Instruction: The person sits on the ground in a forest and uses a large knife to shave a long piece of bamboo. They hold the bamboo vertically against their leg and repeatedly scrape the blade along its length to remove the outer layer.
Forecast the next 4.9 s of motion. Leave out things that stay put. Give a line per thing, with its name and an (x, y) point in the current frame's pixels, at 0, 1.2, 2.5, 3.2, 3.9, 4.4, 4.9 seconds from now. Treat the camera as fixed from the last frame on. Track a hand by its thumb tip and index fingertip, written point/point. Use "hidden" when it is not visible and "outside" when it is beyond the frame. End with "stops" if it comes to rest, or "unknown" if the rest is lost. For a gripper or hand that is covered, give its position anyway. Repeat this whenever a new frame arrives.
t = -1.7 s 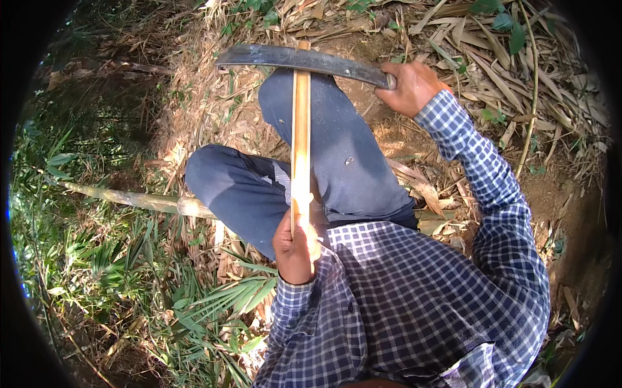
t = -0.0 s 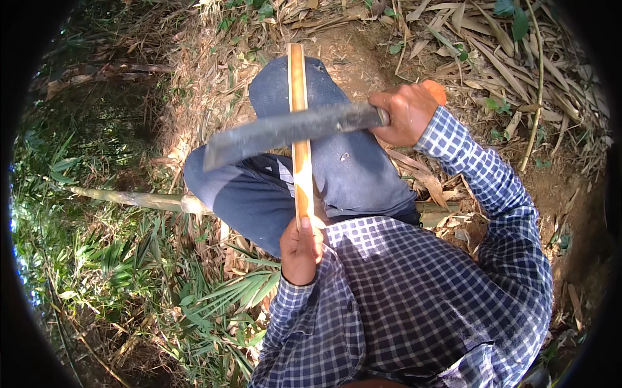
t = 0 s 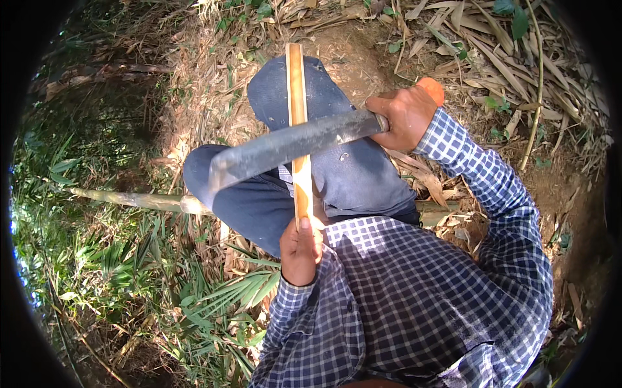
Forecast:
large knife with orange handle: (321, 135) (380, 31) (332, 42) (316, 116) (311, 139) (308, 52) (321, 31)
split bamboo strip: (300, 153) (298, 99) (315, 140) (306, 143) (293, 158) (296, 151) (299, 151)
left hand: (302, 218)/(319, 228) (309, 171)/(315, 164) (316, 217)/(322, 210) (301, 225)/(321, 213) (287, 218)/(315, 215) (290, 223)/(319, 218) (287, 221)/(320, 218)
right hand: (374, 112)/(379, 103) (392, 115)/(396, 114) (392, 74)/(395, 67) (375, 116)/(373, 102) (364, 127)/(363, 114) (370, 84)/(373, 76) (373, 69)/(377, 61)

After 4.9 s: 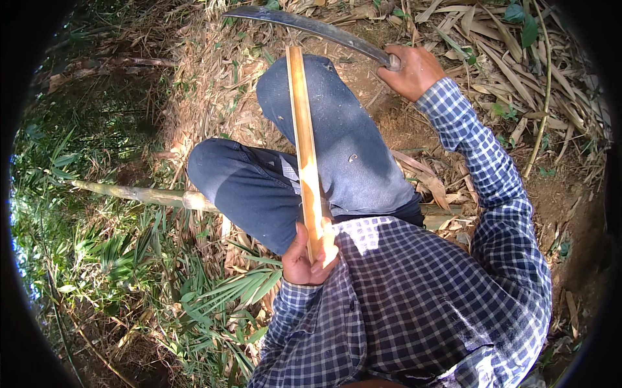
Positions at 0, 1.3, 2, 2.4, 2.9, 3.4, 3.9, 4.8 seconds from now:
large knife with orange handle: (330, 33) (331, 189) (331, 63) (345, 34) (333, 96) (329, 56) (344, 36) (346, 36)
split bamboo strip: (306, 153) (315, 144) (310, 154) (307, 151) (305, 148) (306, 153) (308, 153) (313, 152)
left hand: (293, 223)/(325, 220) (308, 214)/(330, 210) (305, 221)/(324, 220) (301, 222)/(322, 225) (305, 216)/(323, 220) (303, 217)/(322, 222) (304, 216)/(321, 224) (308, 220)/(323, 223)
right hand: (382, 73)/(386, 65) (387, 163)/(389, 149) (391, 105)/(394, 96) (394, 82)/(394, 72) (392, 119)/(398, 109) (391, 89)/(392, 78) (399, 89)/(401, 79) (398, 87)/(396, 73)

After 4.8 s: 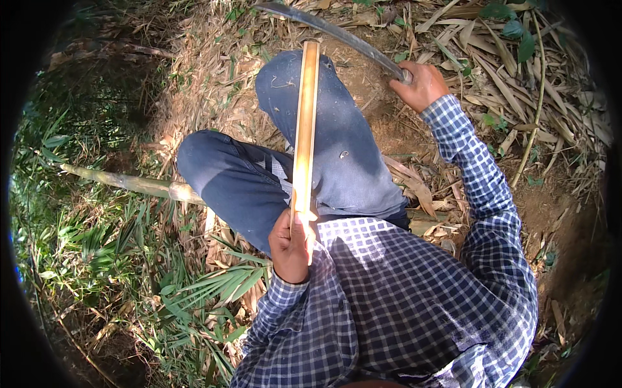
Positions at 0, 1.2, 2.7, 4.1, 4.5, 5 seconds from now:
large knife with orange handle: (348, 37) (328, 158) (363, 31) (308, 99) (323, 129) (321, 128)
split bamboo strip: (305, 145) (309, 134) (299, 133) (301, 73) (323, 86) (311, 99)
left hand: (295, 213)/(310, 218) (299, 208)/(307, 194) (253, 192)/(246, 173) (348, 153)/(344, 139) (321, 147)/(329, 147) (308, 159)/(325, 156)
right hand: (393, 90)/(392, 77) (380, 147)/(378, 129) (367, 70)/(371, 59) (357, 182)/(363, 172) (378, 155)/(386, 140) (372, 129)/(384, 116)

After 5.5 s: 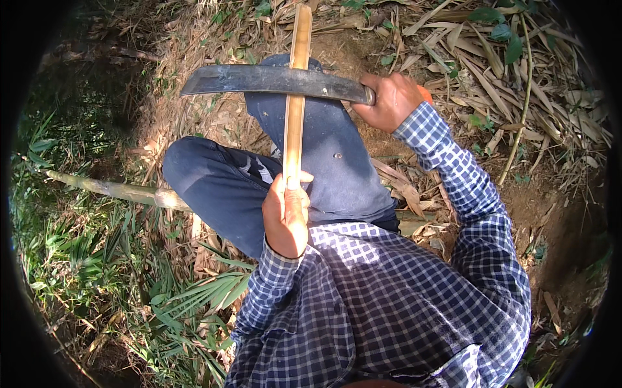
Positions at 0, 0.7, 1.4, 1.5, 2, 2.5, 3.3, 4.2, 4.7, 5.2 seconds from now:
large knife with orange handle: (306, 82) (303, 45) (295, 142) (300, 147) (308, 71) (304, 97) (302, 95) (309, 113) (308, 170) (309, 89)
split bamboo strip: (294, 112) (293, 125) (285, 106) (285, 102) (288, 123) (292, 129) (292, 130) (293, 136) (299, 124) (297, 127)
left hand: (294, 182)/(309, 181) (294, 203)/(306, 202) (287, 178)/(305, 184) (287, 169)/(305, 179) (288, 188)/(306, 194) (289, 203)/(305, 212) (285, 200)/(301, 213) (287, 211)/(297, 224) (292, 194)/(309, 203) (294, 197)/(309, 208)
right hand: (355, 106)/(364, 98) (355, 79)/(363, 78) (349, 140)/(359, 128) (352, 140)/(363, 128) (358, 106)/(366, 99) (361, 109)/(367, 102) (359, 117)/(364, 108) (366, 109)/(371, 100) (359, 156)/(367, 144) (362, 117)/(368, 104)

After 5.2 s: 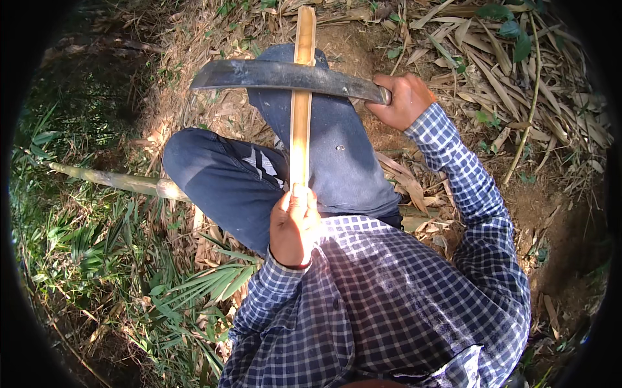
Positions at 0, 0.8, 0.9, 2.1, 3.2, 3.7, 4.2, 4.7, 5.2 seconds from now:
large knife with orange handle: (313, 79) (325, 23) (319, 60) (309, 69) (330, 49) (313, 79) (312, 106) (314, 40) (317, 45)
split bamboo strip: (300, 116) (302, 122) (302, 122) (298, 114) (295, 103) (295, 101) (298, 95) (298, 103) (297, 109)
left hand: (296, 188)/(310, 200) (294, 200)/(309, 213) (298, 194)/(313, 203) (295, 182)/(308, 188) (281, 162)/(307, 153) (289, 154)/(311, 146) (289, 172)/(307, 158) (288, 180)/(303, 165) (295, 193)/(302, 174)
right hand: (367, 108)/(373, 95) (375, 69)/(381, 66) (370, 104)/(377, 94) (363, 89)/(370, 80) (365, 109)/(370, 96) (374, 106)/(382, 98) (375, 106)/(380, 97) (373, 69)/(380, 64) (373, 62)/(374, 55)

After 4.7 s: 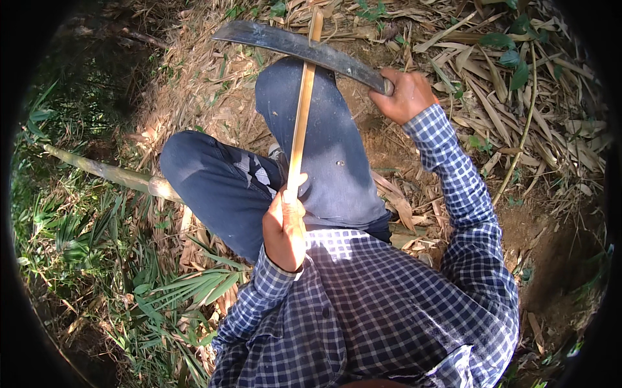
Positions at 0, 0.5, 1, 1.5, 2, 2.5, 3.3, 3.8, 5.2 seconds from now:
large knife with orange handle: (323, 55) (325, 61) (309, 155) (314, 85) (316, 88) (312, 79) (323, 26) (304, 152) (309, 93)
split bamboo strip: (302, 116) (301, 122) (302, 109) (300, 117) (301, 129) (304, 128) (302, 132) (301, 105) (295, 116)
left hand: (287, 190)/(301, 177) (292, 204)/(299, 186) (287, 175)/(303, 164) (289, 188)/(304, 174) (294, 208)/(302, 190) (288, 207)/(304, 190) (288, 211)/(302, 196) (285, 169)/(299, 164) (291, 190)/(300, 191)
right hand: (376, 90)/(383, 85) (376, 82)/(378, 76) (358, 151)/(364, 137) (364, 113)/(373, 107) (369, 103)/(375, 101) (364, 100)/(364, 97) (368, 62)/(371, 56) (355, 160)/(362, 144) (360, 116)/(369, 109)

